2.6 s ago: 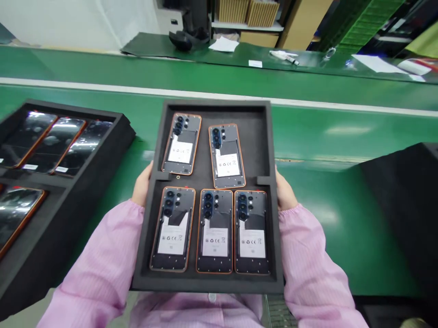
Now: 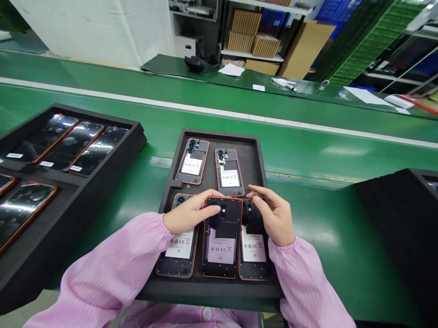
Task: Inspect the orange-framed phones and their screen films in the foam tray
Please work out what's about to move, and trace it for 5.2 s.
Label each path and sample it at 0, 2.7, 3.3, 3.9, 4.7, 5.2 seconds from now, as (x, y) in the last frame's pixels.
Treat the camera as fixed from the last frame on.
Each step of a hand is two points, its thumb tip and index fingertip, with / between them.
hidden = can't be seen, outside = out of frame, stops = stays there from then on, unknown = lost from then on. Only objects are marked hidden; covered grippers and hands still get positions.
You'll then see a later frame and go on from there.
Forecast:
orange-framed phone: (222, 237) (244, 244) (246, 246) (208, 236) stops
left hand: (223, 207)/(226, 202) (218, 251)/(216, 198) (223, 252)/(218, 199) (222, 219)/(227, 207) (209, 243)/(198, 207) unknown
right hand: (254, 196)/(248, 187) (248, 297)/(217, 273) (245, 294)/(213, 269) (210, 256)/(221, 215) (283, 277)/(282, 259) (262, 305)/(259, 283)

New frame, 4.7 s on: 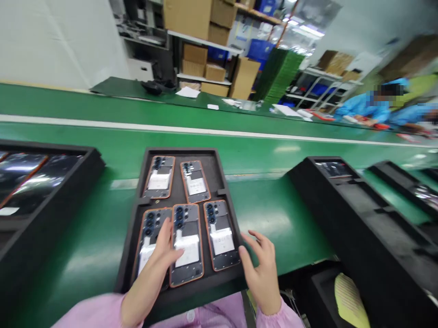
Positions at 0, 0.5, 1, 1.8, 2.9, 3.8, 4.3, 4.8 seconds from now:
black foam tray of face-down phones: (185, 208) (185, 208) (179, 213) (177, 208) (169, 206) (179, 204) (179, 206) (173, 208)
right hand: (242, 249)/(239, 236) (224, 272)/(220, 256) (224, 255)/(236, 223) (233, 266)/(240, 239) unknown

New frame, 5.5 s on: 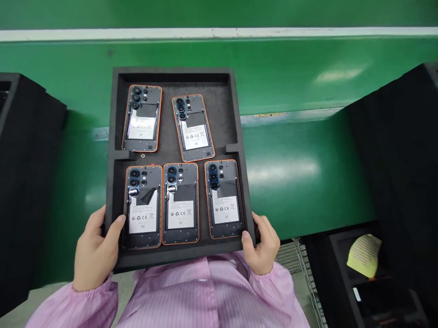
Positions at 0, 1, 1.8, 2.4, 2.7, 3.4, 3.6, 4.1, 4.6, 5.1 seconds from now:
black foam tray of face-down phones: (177, 162) (178, 160) (192, 163) (192, 159) stops
left hand: (125, 214)/(119, 201) (122, 217)/(106, 201) (126, 213)/(123, 196) (122, 217)/(122, 196) (122, 217)/(122, 196) (115, 220)/(113, 200) (115, 219)/(112, 199) (113, 220)/(105, 199) stops
right hand: (247, 230)/(248, 213) (248, 239)/(250, 217) (255, 228)/(255, 215) (258, 218)/(263, 208) (248, 202)/(256, 198) (248, 193)/(257, 189) stops

